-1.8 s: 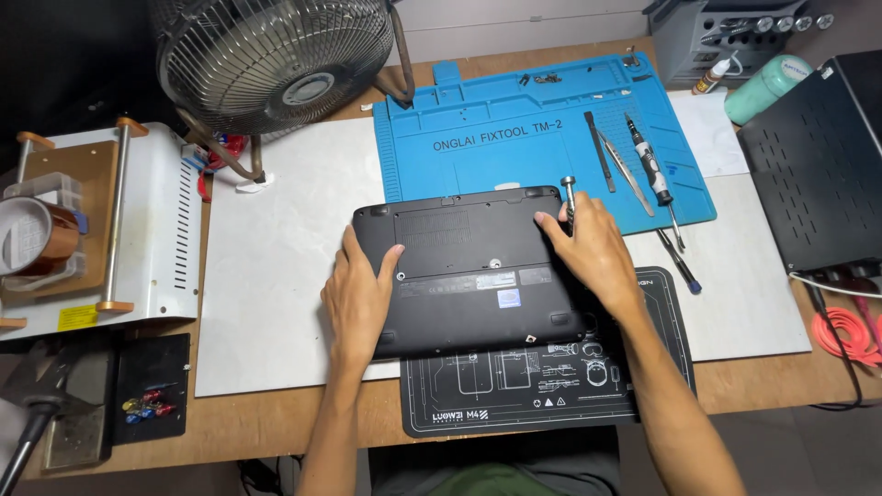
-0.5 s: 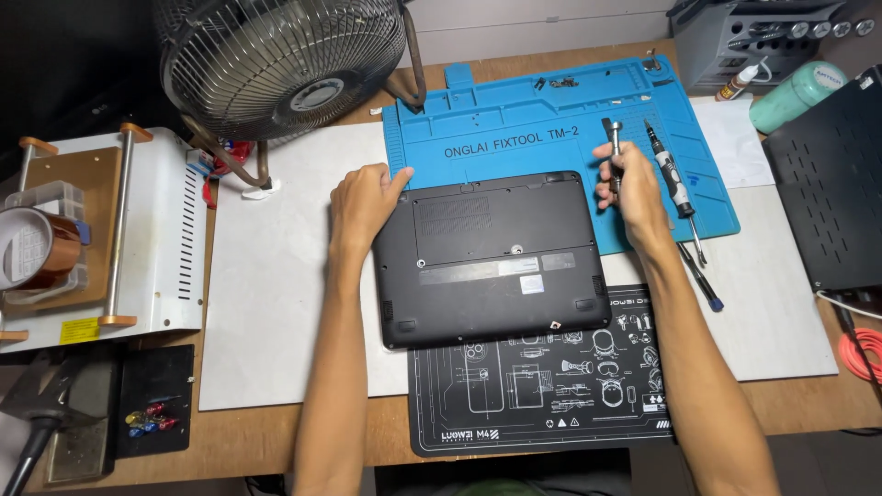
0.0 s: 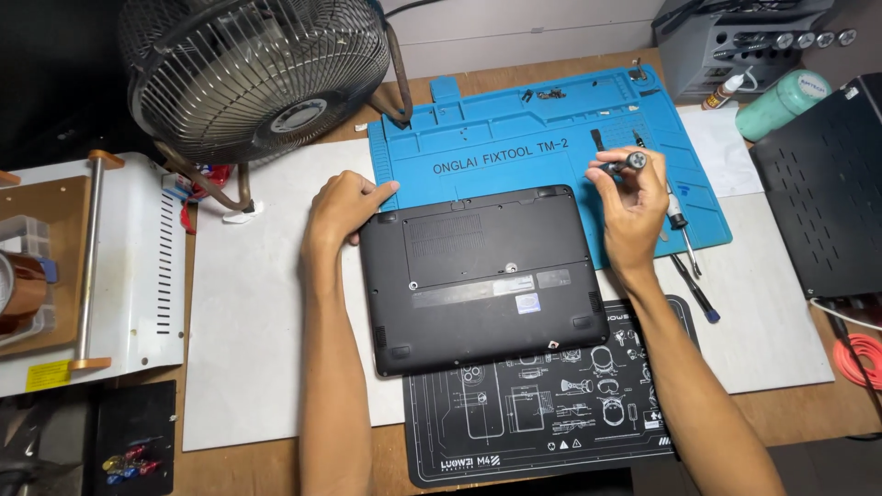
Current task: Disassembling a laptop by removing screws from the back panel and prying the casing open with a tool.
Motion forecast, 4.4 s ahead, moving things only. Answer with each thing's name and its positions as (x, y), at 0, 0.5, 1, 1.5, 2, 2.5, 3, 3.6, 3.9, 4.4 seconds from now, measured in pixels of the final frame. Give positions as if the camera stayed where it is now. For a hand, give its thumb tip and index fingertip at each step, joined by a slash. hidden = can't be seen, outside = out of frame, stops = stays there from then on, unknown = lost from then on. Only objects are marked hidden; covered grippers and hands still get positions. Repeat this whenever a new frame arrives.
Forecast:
silver-capped precision screwdriver: (619, 167) (605, 166) (597, 172) (589, 172) stops
left hand: (389, 192)/(371, 222) (388, 192)/(372, 223) (390, 194)/(368, 221) (471, 197)/(466, 181) (533, 236)/(530, 212) (531, 237)/(530, 211) (533, 235)/(531, 211) (536, 222)/(535, 205) (539, 212)/(540, 200) (535, 208)/(539, 202)
right hand: (597, 166)/(604, 160) (592, 174)/(630, 145) (582, 177)/(622, 149) (575, 180)/(607, 150) stops

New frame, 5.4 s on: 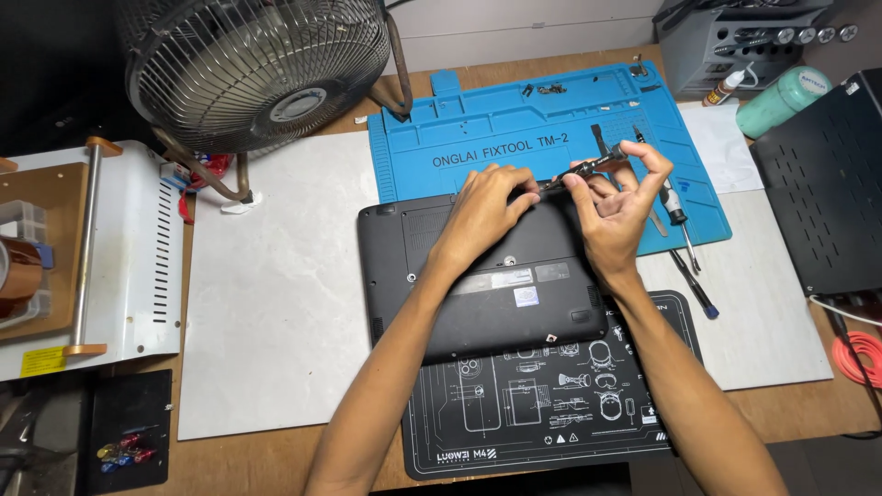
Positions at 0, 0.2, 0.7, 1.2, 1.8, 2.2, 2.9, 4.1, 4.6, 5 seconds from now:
silver-capped precision screwdriver: (587, 168) (592, 168) (608, 163) (609, 161) (609, 162) (604, 163) (516, 178) (407, 184) (389, 196) (394, 191)
left hand: (536, 201)/(537, 198) (533, 199)/(529, 201) (478, 156)/(479, 158) (457, 128)/(463, 121) (466, 148)/(467, 132) (454, 169)/(459, 159) (479, 175)/(484, 163) (381, 172)/(384, 191) (378, 148)/(389, 188) (373, 138)/(389, 189)
right hand: (577, 174)/(634, 141) (581, 169)/(641, 143) (590, 167)/(646, 143) (591, 168)/(643, 145) (589, 170)/(640, 146) (586, 170)/(636, 148) (504, 190)/(528, 159) (402, 200)/(414, 166) (376, 210)/(382, 182) (387, 203)/(391, 174)

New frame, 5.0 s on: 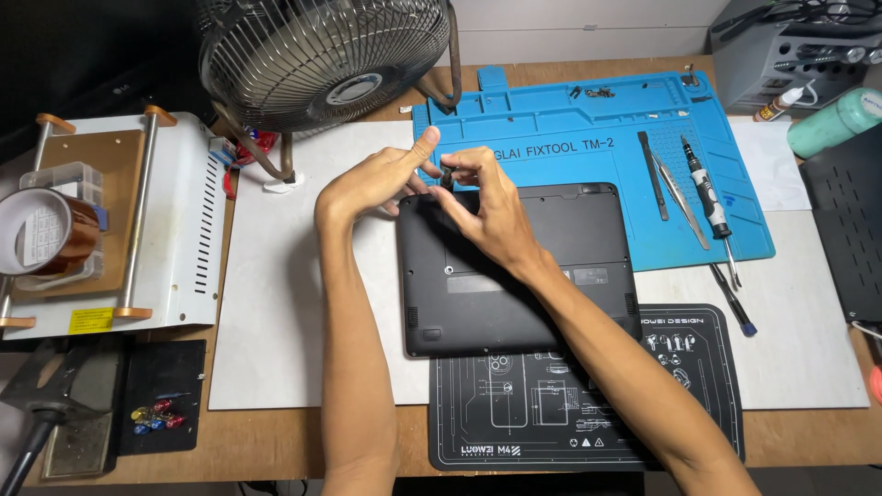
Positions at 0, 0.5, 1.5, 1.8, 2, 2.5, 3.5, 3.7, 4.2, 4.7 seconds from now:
left hand: (434, 125)/(436, 178) (427, 171)/(433, 188) (432, 198)/(434, 193) (435, 201)/(437, 195) (435, 201)/(436, 195) (435, 203)/(435, 195) (435, 205)/(437, 195) (433, 205)/(439, 196) stops

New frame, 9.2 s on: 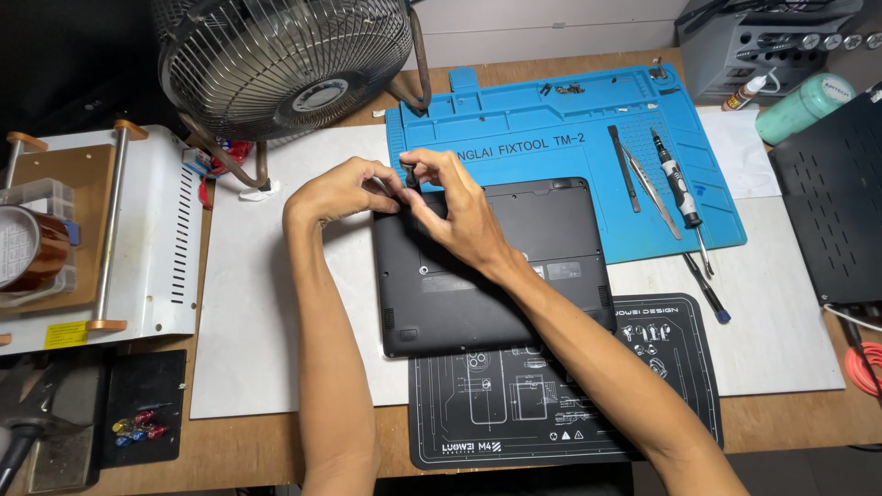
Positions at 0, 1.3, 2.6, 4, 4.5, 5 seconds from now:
silver-capped precision screwdriver: (411, 178) (431, 154) (452, 148) (427, 159) (408, 172) (423, 160)
left hand: (404, 210)/(411, 199) (425, 209)/(424, 195) (429, 197)/(432, 189) (366, 171)/(366, 201) (374, 188)/(376, 212) (375, 195)/(368, 223)
right hand: (412, 189)/(409, 153) (427, 169)/(438, 124) (447, 158)/(452, 129) (420, 168)/(428, 145) (399, 190)/(404, 164) (420, 171)/(410, 155)

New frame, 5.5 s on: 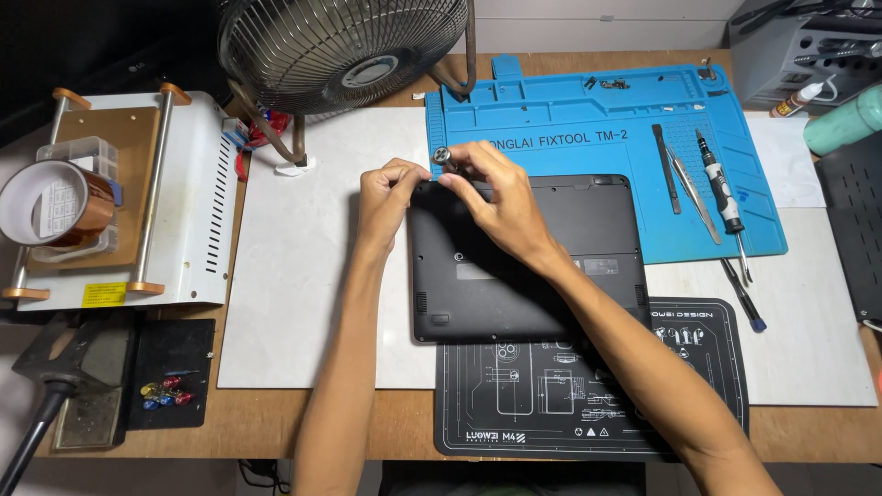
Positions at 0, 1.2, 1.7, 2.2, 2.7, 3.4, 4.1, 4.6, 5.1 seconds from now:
silver-capped precision screwdriver: (449, 164) (434, 195) (417, 233) (421, 245) (424, 236) stops
right hand: (443, 177)/(440, 158) (421, 209)/(432, 188) (412, 246)/(419, 217) (412, 256)/(414, 236) (415, 248)/(416, 223) (417, 249)/(424, 224) (417, 252)/(427, 229) stops

